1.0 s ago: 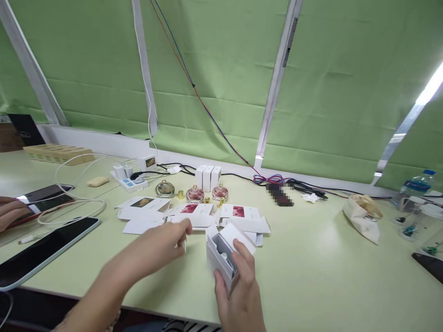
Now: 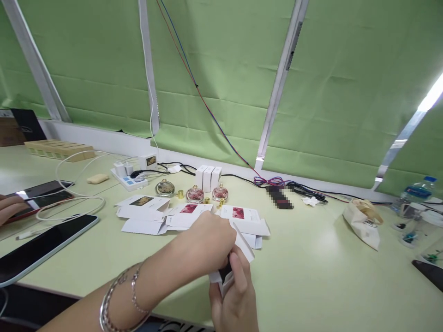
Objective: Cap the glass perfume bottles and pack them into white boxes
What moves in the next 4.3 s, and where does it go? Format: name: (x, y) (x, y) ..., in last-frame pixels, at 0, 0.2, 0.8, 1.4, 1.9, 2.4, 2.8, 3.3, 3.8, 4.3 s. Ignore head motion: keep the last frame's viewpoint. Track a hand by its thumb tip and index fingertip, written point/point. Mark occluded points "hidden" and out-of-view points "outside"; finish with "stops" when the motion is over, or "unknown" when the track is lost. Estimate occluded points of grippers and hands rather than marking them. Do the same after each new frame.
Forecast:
white perfume box with green picture: (228, 266) (233, 257) (236, 256) (227, 256) (228, 255) (239, 252) (236, 259) (233, 266) (287, 241) (291, 242)
round green glass perfume bottle: (226, 267) (232, 255) (239, 249) (231, 249) (223, 258) (242, 250) (248, 248) (231, 209) (213, 269) (211, 282)
left hand: (217, 247)/(214, 258) (221, 234)/(212, 240) (231, 231)/(221, 229) (224, 231)/(217, 230) (219, 238)/(206, 245) (230, 229)/(221, 227) (233, 220)/(223, 220) (221, 182)/(198, 192) (215, 253)/(203, 261) (215, 268)/(202, 271)
right hand: (226, 275)/(235, 254) (232, 270)/(240, 252) (240, 267)/(240, 239) (233, 266)/(231, 245) (229, 272)/(222, 250) (240, 262)/(249, 236) (241, 271)/(263, 239) (246, 273)/(254, 242) (285, 240)/(306, 226) (278, 245)/(317, 227)

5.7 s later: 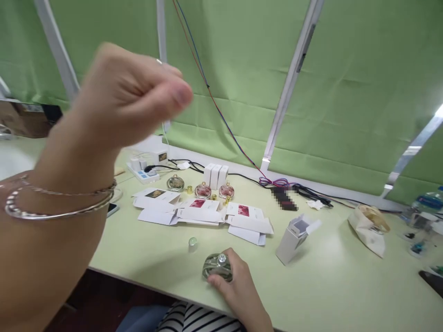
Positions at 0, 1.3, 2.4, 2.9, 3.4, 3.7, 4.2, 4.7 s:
round green glass perfume bottle: (217, 268) (218, 271) (216, 267) (220, 262) (264, 167) (253, 183) (246, 191) (245, 191)
left hand: (169, 100)/(143, 131) (193, 251)/(195, 252) (173, 238)/(174, 246) (255, 197)/(255, 195) (252, 206)/(253, 203) (237, 193)/(249, 196) unknown
right hand: (216, 275)/(221, 270) (212, 277)/(217, 270) (218, 271)/(218, 259) (221, 264)/(221, 258) (267, 169)/(269, 164) (252, 183)/(253, 180) (248, 191)/(248, 189) (331, 188)/(336, 185)

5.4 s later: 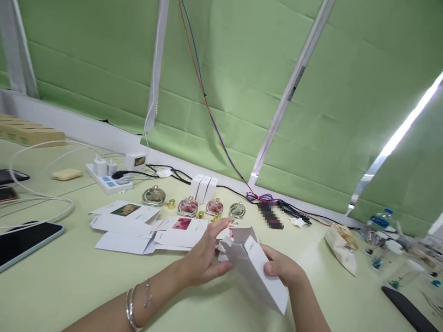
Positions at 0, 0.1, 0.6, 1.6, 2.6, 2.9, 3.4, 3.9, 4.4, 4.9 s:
white perfume box with green picture: (258, 270) (247, 271) (249, 277) (247, 280) (241, 283) (241, 283) (240, 282) (239, 277) (238, 272) (224, 262)
left hand: (231, 264)/(232, 228) (227, 260)/(230, 229) (221, 256)/(228, 256) (236, 282)/(241, 282) (234, 292)/(237, 278) (233, 291)/(239, 281) (235, 289)/(238, 279) (240, 297)/(241, 305) (238, 283)/(238, 287) (221, 230)/(220, 233)
right hand: (269, 274)/(239, 250) (254, 271)/(229, 244) (246, 272)/(234, 242) (244, 277)/(231, 247) (236, 283)/(229, 249) (236, 282)/(229, 248) (236, 285)/(229, 248) (252, 323)/(238, 247) (261, 300)/(234, 249) (242, 275)/(227, 245)

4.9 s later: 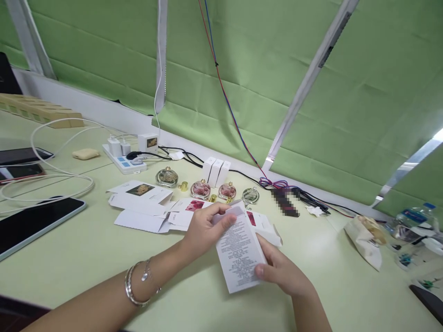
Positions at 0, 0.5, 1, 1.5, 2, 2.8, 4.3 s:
white perfume box with green picture: (240, 252) (266, 295) (274, 300) (274, 300) (274, 300) (274, 300) (281, 256)
white cardboard box insert: (225, 211) (230, 218) (254, 225) (261, 232) (280, 237) (294, 250) (307, 254)
left hand: (235, 215)/(233, 217) (217, 189)/(215, 191) (230, 210)/(228, 203) (242, 224)/(235, 207) (236, 210)/(238, 218) (237, 213)/(237, 212) (243, 238)/(249, 232)
right hand: (259, 265)/(240, 229) (288, 283)/(275, 273) (261, 235)/(278, 218) (289, 242)/(267, 241) (304, 241)/(301, 257) (299, 253)/(294, 240) (285, 270)/(294, 266)

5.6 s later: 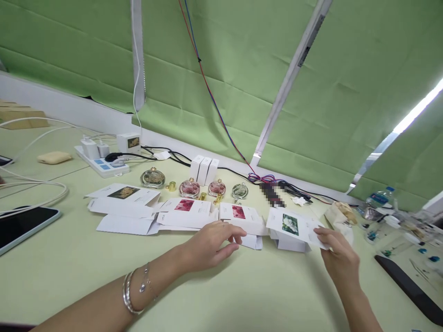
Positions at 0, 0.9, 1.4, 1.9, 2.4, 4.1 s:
white perfume box with green picture: (292, 227) (285, 231) (291, 225) (286, 237) (287, 233) (290, 230)
left hand: (236, 245)/(245, 238) (235, 251)/(247, 248) (235, 255)/(247, 251) (236, 255)/(248, 252) (237, 259)/(243, 263) (223, 253)/(234, 261)
right hand: (322, 243)/(317, 246) (293, 238)/(290, 233) (311, 236)/(301, 224) (316, 257)/(293, 236) (292, 246)/(294, 232) (298, 254)/(296, 255)

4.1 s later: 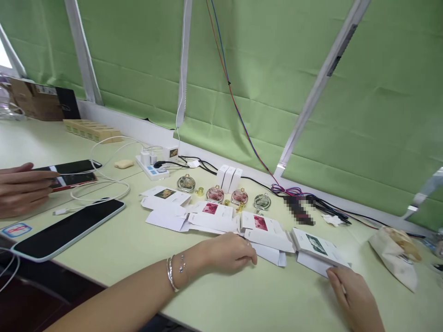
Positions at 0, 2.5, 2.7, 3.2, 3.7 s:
white perfume box: (221, 176) (271, 283) (268, 285) (264, 292) (273, 285)
left hand: (245, 258)/(255, 268) (267, 296)/(256, 278) (272, 292)/(255, 278) (256, 258)/(269, 251) (263, 295)/(277, 303)
right hand: (329, 277)/(327, 279) (243, 280)/(287, 270) (238, 277)/(284, 269) (235, 276)/(286, 280) (278, 268)/(271, 255)

